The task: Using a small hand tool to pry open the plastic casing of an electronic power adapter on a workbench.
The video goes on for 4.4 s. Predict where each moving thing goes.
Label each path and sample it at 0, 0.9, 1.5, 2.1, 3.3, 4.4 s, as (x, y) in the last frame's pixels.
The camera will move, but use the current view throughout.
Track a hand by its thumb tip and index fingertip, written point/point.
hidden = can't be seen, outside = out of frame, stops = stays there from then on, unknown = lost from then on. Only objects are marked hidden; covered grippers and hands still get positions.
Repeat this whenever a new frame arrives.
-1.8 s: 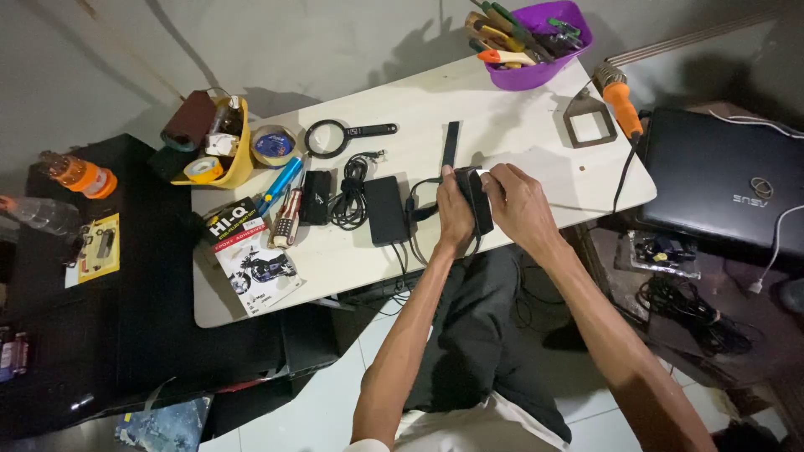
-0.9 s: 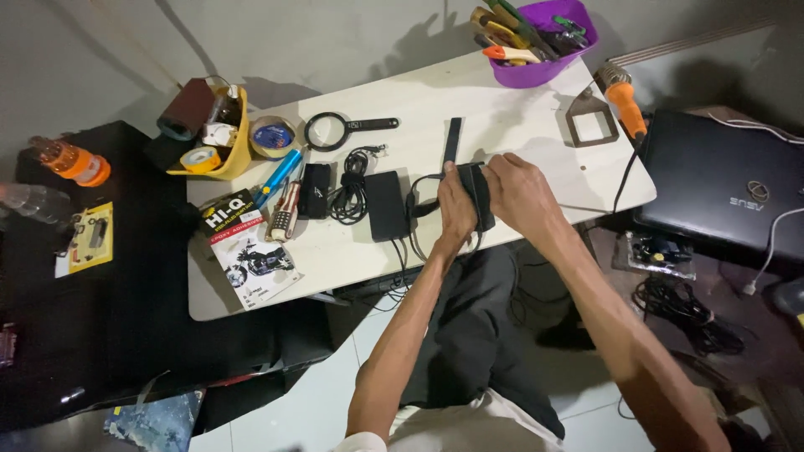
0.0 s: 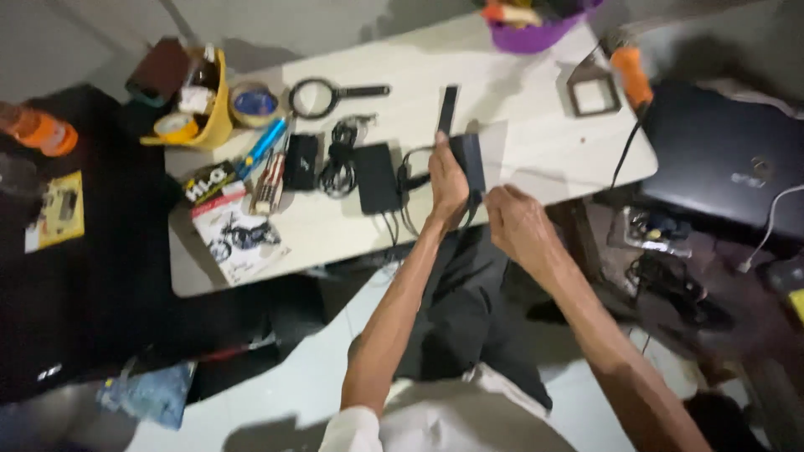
small metal blade tool: (484, 195) (499, 205) (488, 220) (485, 149) (480, 150) (488, 195)
left hand: (442, 128)/(450, 139) (438, 135)/(470, 163) (433, 130)/(464, 157) (449, 119)/(488, 149) (440, 135)/(471, 161) (438, 142)/(473, 160)
right hand: (494, 204)/(492, 210) (486, 197)/(492, 199) (487, 220)/(488, 223) (486, 151)/(484, 149) (479, 152)/(480, 152) (493, 198)/(492, 200)

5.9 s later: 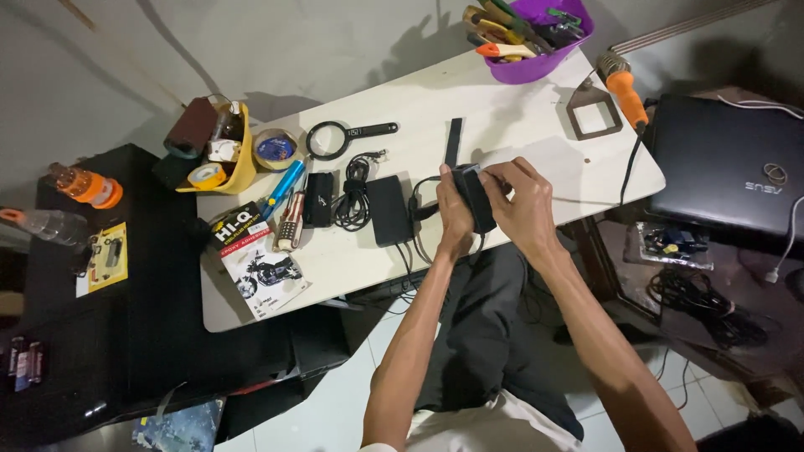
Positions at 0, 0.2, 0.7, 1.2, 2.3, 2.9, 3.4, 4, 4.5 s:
left hand: (450, 164)/(484, 187) (442, 164)/(478, 189) (442, 166)/(478, 191) (443, 170)/(471, 179) (453, 176)/(465, 173) (437, 175)/(466, 192) (445, 174)/(462, 175) (445, 173)/(469, 175) (447, 177)/(476, 188)
right hand: (485, 176)/(485, 176) (482, 177)/(482, 177) (482, 174)/(484, 172) (489, 174)/(494, 179) (486, 166)/(501, 178) (487, 173)/(500, 191) (482, 177)/(498, 195) (488, 187)/(500, 199) (495, 181)/(506, 196)

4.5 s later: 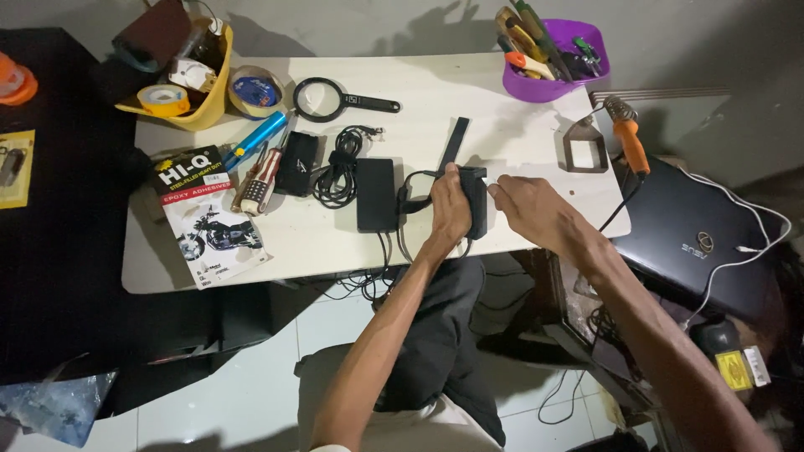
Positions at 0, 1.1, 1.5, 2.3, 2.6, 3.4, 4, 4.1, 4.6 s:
small metal blade tool: (490, 182) (487, 182) (487, 201) (485, 210) (486, 222) (473, 226) (482, 227) (480, 240) (486, 221)
left hand: (447, 174)/(469, 192) (438, 173)/(461, 196) (443, 179)/(457, 188) (464, 186)/(456, 179) (448, 168)/(457, 173) (447, 163)/(454, 165) (442, 180)/(459, 186) (440, 180)/(463, 191) (437, 192)/(460, 198)
right hand: (500, 190)/(505, 208) (491, 190)/(498, 207) (493, 219)/(505, 230) (487, 225)/(496, 233) (494, 234)/(501, 250) (482, 243)/(483, 236) (496, 250)/(493, 241) (495, 262)/(491, 254) (487, 299)/(488, 304)

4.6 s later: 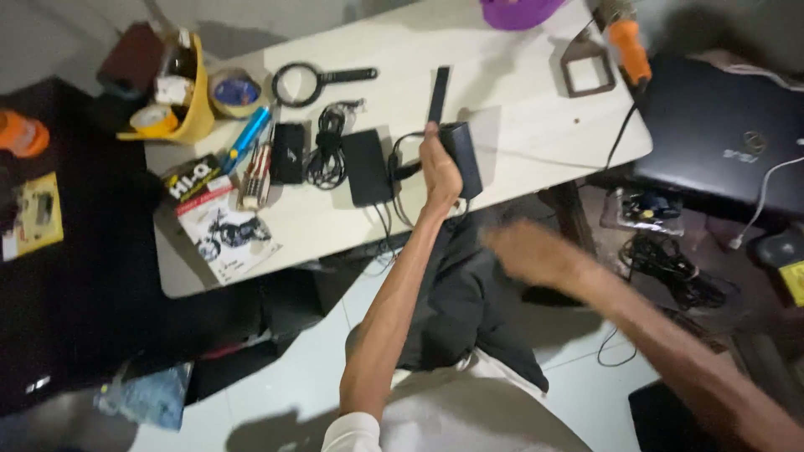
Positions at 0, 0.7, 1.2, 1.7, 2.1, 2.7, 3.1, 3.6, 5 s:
small metal blade tool: (474, 171) (473, 136) (470, 134) (468, 131) (467, 131) (466, 129) (472, 154) (472, 156) (477, 222)
left hand: (427, 153)/(454, 154) (432, 132)/(440, 119) (441, 133)/(449, 121) (435, 127)/(453, 130) (429, 134)/(457, 141) (431, 136)/(454, 141) (436, 139)/(434, 127) (454, 145)/(435, 129) (422, 130)/(453, 157)
right hand: (495, 251)/(498, 256) (477, 148)/(485, 162) (473, 141)/(479, 155) (477, 146)/(485, 152) (473, 145)/(481, 152) (471, 142)/(483, 150) (474, 167)/(480, 168) (476, 176)/(484, 172) (497, 235)/(492, 226)

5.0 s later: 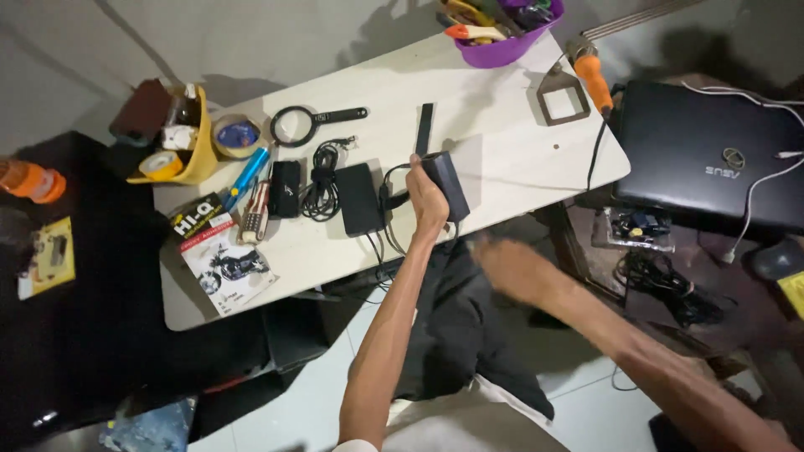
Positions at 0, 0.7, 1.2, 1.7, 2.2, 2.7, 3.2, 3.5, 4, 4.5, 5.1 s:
small metal blade tool: (471, 246) (477, 198) (455, 170) (454, 166) (453, 164) (453, 160) (453, 159) (453, 163) (460, 181) (468, 217) (492, 217)
left hand: (413, 162)/(444, 185) (421, 154)/(445, 172) (415, 146)/(446, 169) (421, 161)/(427, 150) (421, 166)/(426, 150) (417, 159)/(450, 172) (415, 163)/(436, 161) (415, 161)/(430, 162) (418, 169)/(434, 162) (422, 172)/(449, 184) (420, 157)/(447, 182)
right hand: (492, 258)/(486, 250) (480, 207)/(488, 228) (459, 180)/(465, 189) (458, 177)/(464, 187) (454, 173)/(459, 182) (468, 175)/(467, 176) (468, 174)/(468, 175) (471, 180)/(471, 179) (481, 200)/(477, 196) (488, 234)/(489, 232) (509, 235)/(510, 237)

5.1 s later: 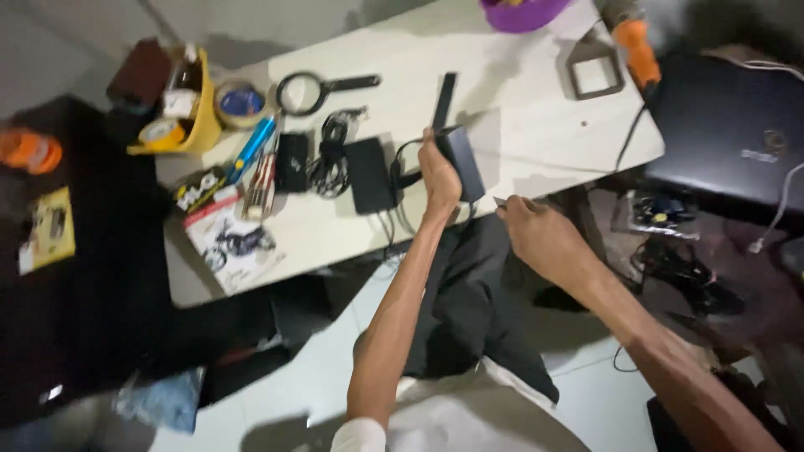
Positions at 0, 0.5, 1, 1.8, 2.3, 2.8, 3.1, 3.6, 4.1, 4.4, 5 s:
small metal blade tool: (500, 202) (477, 174) (467, 166) (470, 167) (474, 180) (474, 164) (473, 160) (470, 158) (467, 160) (470, 175) (475, 187)
left hand: (427, 137)/(455, 164) (432, 130)/(452, 142) (429, 136)/(456, 145) (427, 139)/(462, 155) (445, 155)/(431, 141) (463, 154)/(427, 133) (464, 159)/(427, 137) (471, 158)/(427, 136) (419, 141)/(455, 161) (463, 150)/(430, 133) (420, 138)/(456, 153)
right hand: (518, 221)/(518, 223) (484, 184)/(487, 193) (474, 175)/(478, 183) (479, 180)/(479, 180) (482, 192)/(485, 196) (479, 168)/(482, 178) (478, 165)/(481, 174) (473, 163)/(477, 172) (471, 166)/(477, 173) (476, 184)/(480, 189) (479, 199)/(487, 206)

